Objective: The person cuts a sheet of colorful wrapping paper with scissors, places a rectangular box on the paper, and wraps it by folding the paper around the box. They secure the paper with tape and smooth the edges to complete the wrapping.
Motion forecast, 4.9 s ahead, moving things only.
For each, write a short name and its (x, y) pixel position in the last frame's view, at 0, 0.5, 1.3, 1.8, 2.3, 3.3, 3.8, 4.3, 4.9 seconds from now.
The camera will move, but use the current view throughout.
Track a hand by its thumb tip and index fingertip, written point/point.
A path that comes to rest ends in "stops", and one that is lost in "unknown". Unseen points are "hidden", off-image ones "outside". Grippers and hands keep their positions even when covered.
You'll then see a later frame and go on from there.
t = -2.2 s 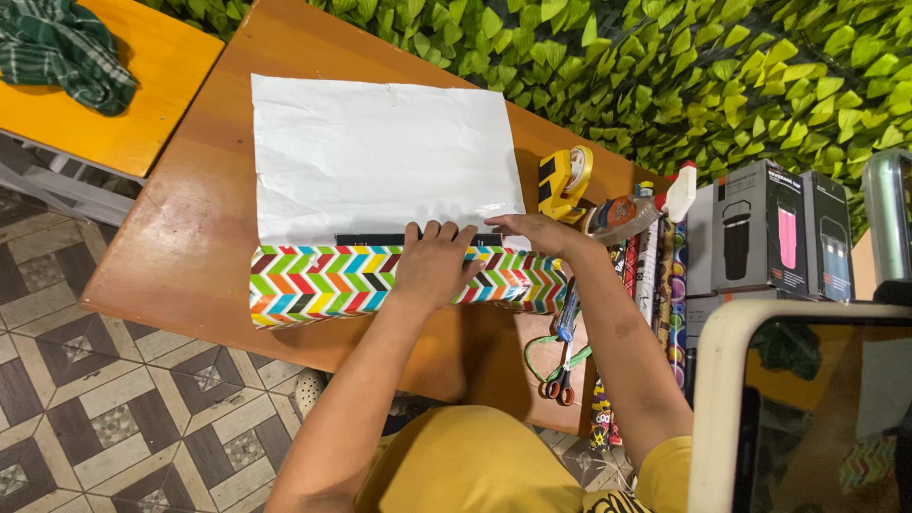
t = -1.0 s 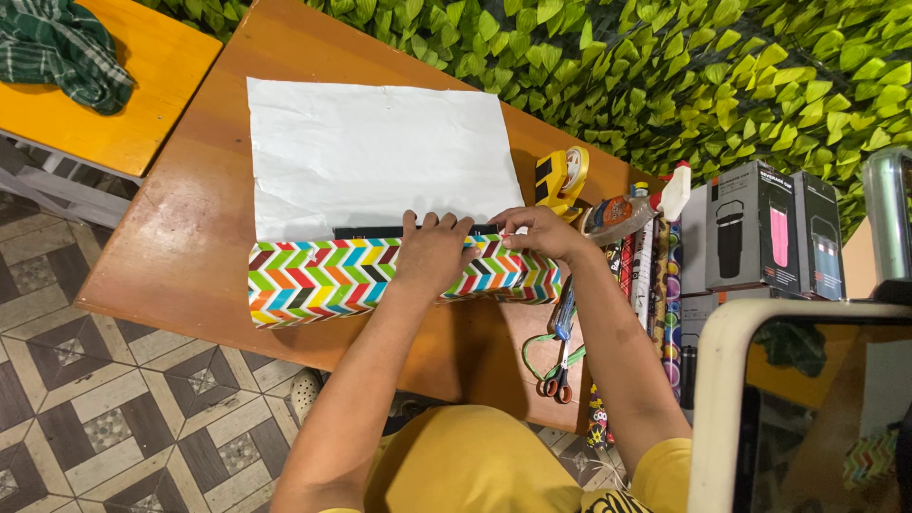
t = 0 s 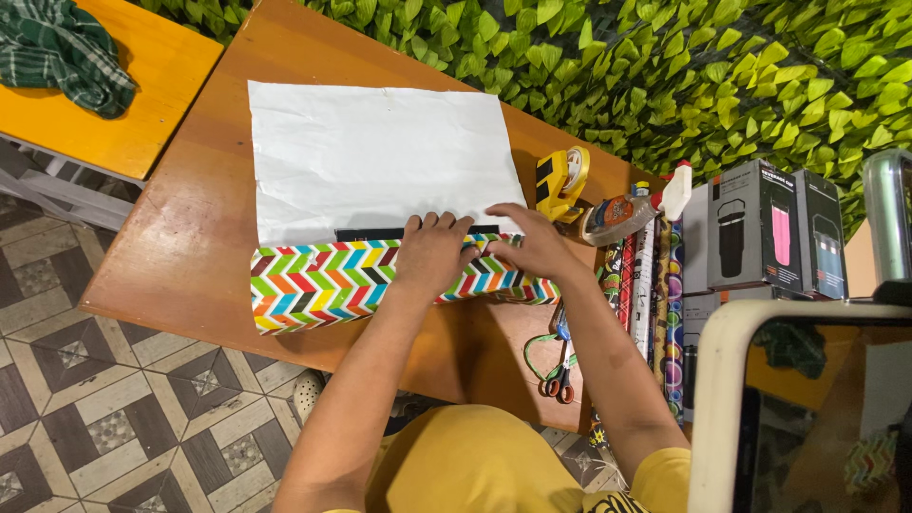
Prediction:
left hand: (474, 252)/(467, 219) (382, 241)/(374, 235) (476, 256)/(471, 232) (475, 250)/(457, 226) (471, 250)/(454, 228) (472, 251)/(456, 227) (472, 251)/(453, 227) (474, 251)/(457, 225) (477, 244)/(473, 246)
right hand: (492, 248)/(492, 215) (482, 246)/(478, 225) (485, 243)/(481, 225) (529, 217)/(526, 207) (567, 183)/(554, 195) (572, 175)/(567, 189) (563, 206)/(560, 211) (549, 212)/(545, 215) (547, 228)/(541, 225)

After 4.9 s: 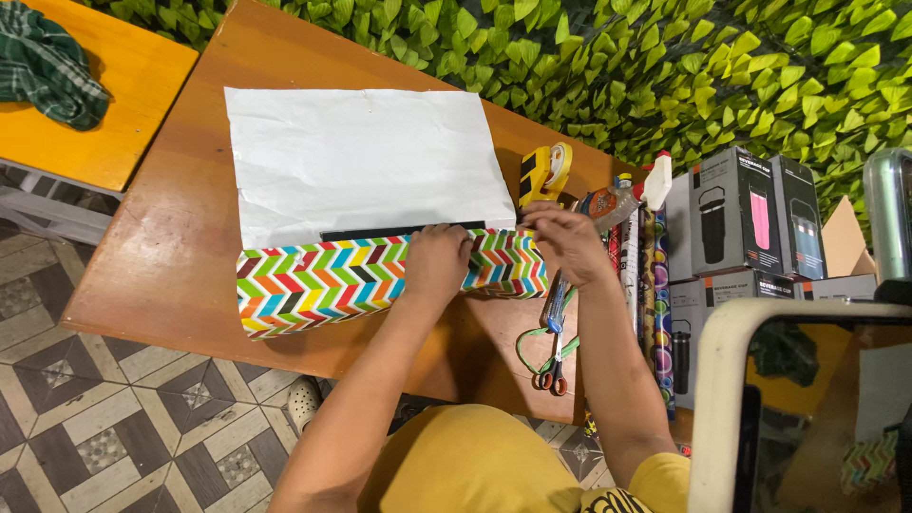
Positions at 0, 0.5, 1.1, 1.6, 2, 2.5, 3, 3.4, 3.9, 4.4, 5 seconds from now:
piece of clear tape: (520, 225) (475, 230) (479, 228) (485, 226) (487, 226) (475, 231) (470, 230) (472, 231) hidden hidden hidden
left hand: (467, 240)/(463, 243) (479, 241)/(473, 240) (476, 239)/(475, 240) (477, 244)/(473, 242) (467, 243)/(473, 221) (459, 249)/(465, 243) stops
right hand: (536, 222)/(530, 220) (491, 231)/(482, 224) (495, 222)/(483, 229) (493, 223)/(494, 221) (501, 221)/(506, 214) (485, 231)/(489, 224) (478, 228)/(482, 221) (479, 233)/(482, 219) (476, 231)/(483, 182) (490, 208)/(488, 197) (484, 220)/(473, 219)

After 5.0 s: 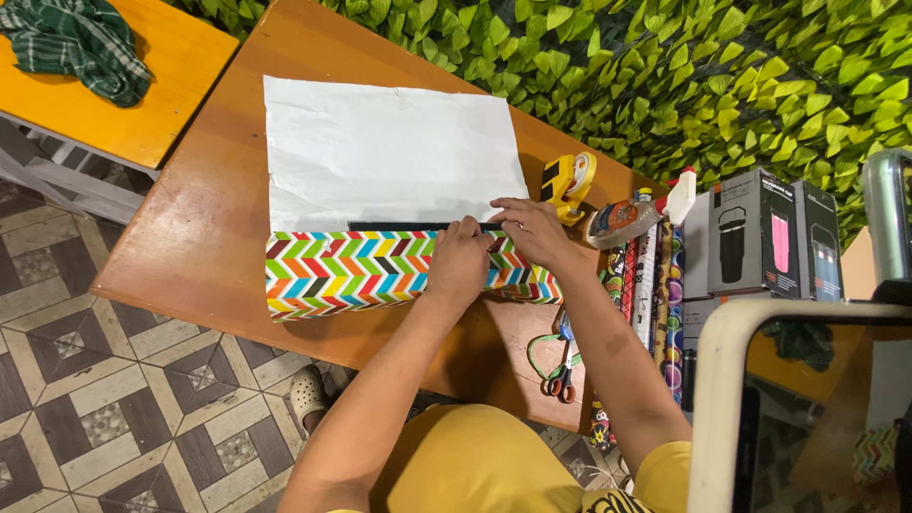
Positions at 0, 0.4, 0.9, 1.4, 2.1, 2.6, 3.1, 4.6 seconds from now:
black rectangular box: (425, 227) (428, 229) (445, 238) (442, 233) (423, 230) (421, 230) (411, 230) (443, 230)
left hand: (480, 251)/(492, 244) (408, 249)/(392, 209) (406, 251)/(401, 231) (398, 253)/(389, 232) (369, 242)/(365, 209) (529, 258)/(539, 241) (540, 255)/(548, 239) (543, 257)/(534, 247)
right hand: (505, 224)/(494, 223) (501, 232)/(496, 226) (489, 250)/(489, 231) (502, 231)/(504, 212) (568, 183)/(557, 189) (581, 184)/(572, 186) (565, 212)/(555, 220) (559, 251)/(544, 249)

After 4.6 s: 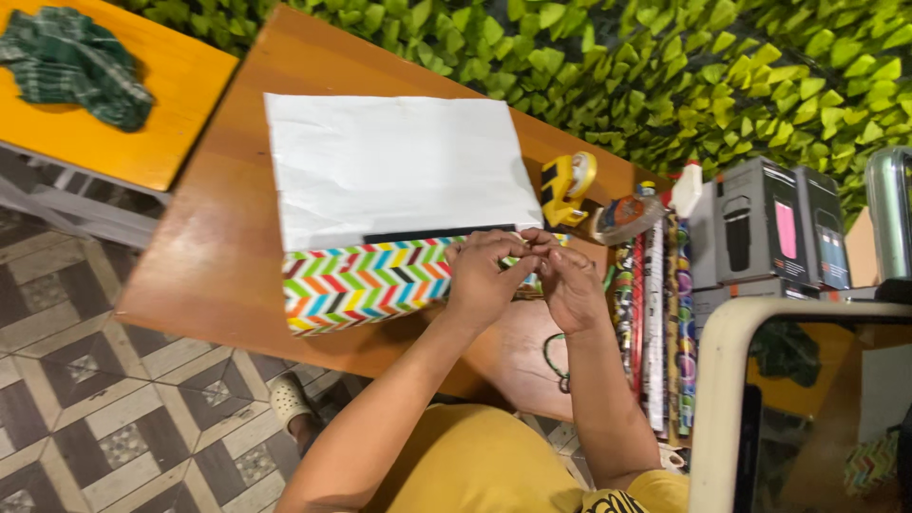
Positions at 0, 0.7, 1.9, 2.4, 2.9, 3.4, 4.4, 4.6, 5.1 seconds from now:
black rectangular box: (439, 235) (439, 235) (418, 235) stops
piece of clear tape: (537, 251) (408, 236) (432, 231) (415, 237) (405, 237) (402, 237) hidden hidden hidden
left hand: (539, 262)/(530, 251) (402, 255)/(399, 259) (387, 241)/(368, 219) (398, 250)/(394, 235) (395, 253)/(397, 233) (393, 248)/(397, 231) (392, 248)/(385, 209) stops
right hand: (555, 254)/(539, 252) (427, 227)/(418, 225) (437, 229)/(437, 227) (426, 237)/(428, 235) (415, 241)/(417, 240) (410, 239)/(414, 238) (398, 245)/(405, 239) (399, 248)/(400, 241) (400, 250)/(395, 230)

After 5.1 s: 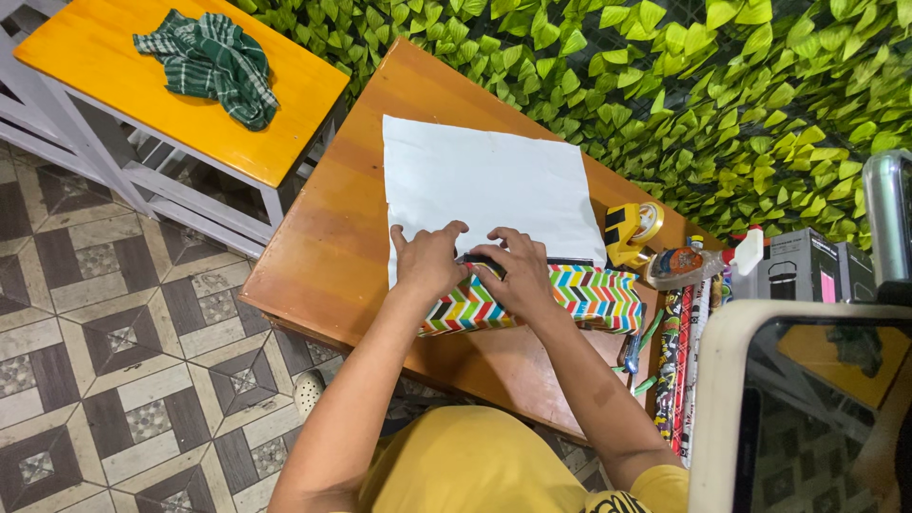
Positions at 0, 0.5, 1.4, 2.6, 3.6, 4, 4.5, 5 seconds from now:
black rectangular box: (494, 261) (494, 259) (516, 266) (522, 259) (526, 273) (534, 268) (527, 262) (521, 248)
left hand: (464, 270)/(464, 231) (460, 267)/(464, 232) (511, 335)/(502, 276) (515, 257)/(497, 263) (517, 270)/(505, 277) (520, 263)/(500, 270) (524, 245)/(490, 255) (508, 244)/(485, 250)
right hand: (475, 271)/(473, 253) (476, 262)/(470, 254) (548, 310)/(561, 268) (551, 219)/(516, 223) (535, 236)/(514, 233) (536, 349)/(536, 301) (537, 322)/(535, 286) (534, 285)/(524, 261)

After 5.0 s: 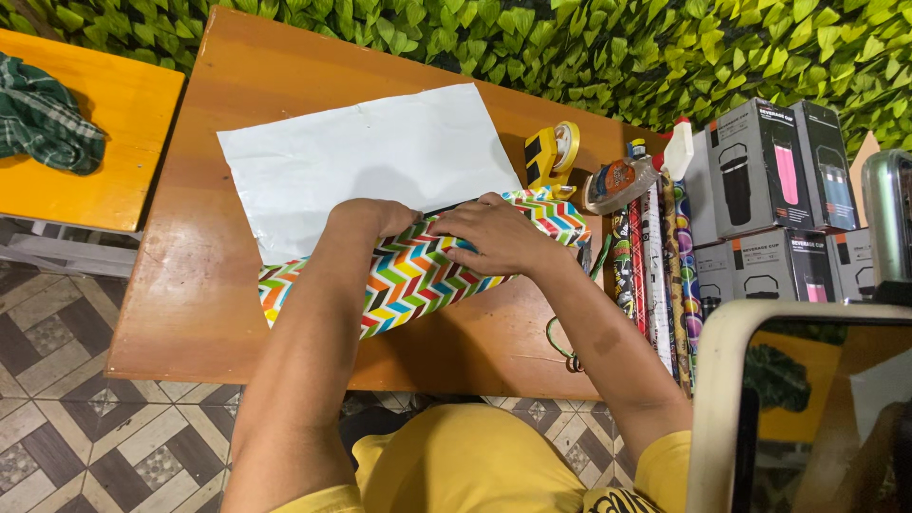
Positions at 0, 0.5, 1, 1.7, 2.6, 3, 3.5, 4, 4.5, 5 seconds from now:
colorful chevron wrapping paper sheet: (393, 204) (395, 203) (398, 216) (406, 233) (409, 233) (400, 231) (405, 231) (403, 232) (398, 230) (396, 243)
left hand: (419, 213)/(403, 224) (397, 220)/(401, 222) (396, 213)/(394, 225) (427, 251)/(395, 257) (428, 255)/(431, 231) (429, 259)/(431, 232) (429, 262)/(432, 232) (447, 260)/(439, 230) (436, 315)/(448, 234) (438, 279)/(437, 220)
right hand: (450, 255)/(434, 231) (443, 243)/(431, 226) (438, 225)/(428, 217) (472, 249)/(467, 244) (569, 222)/(579, 207) (549, 240)/(568, 204) (565, 247)/(585, 209) (471, 211)/(457, 210) (462, 193)/(456, 199) (442, 210)/(444, 197)

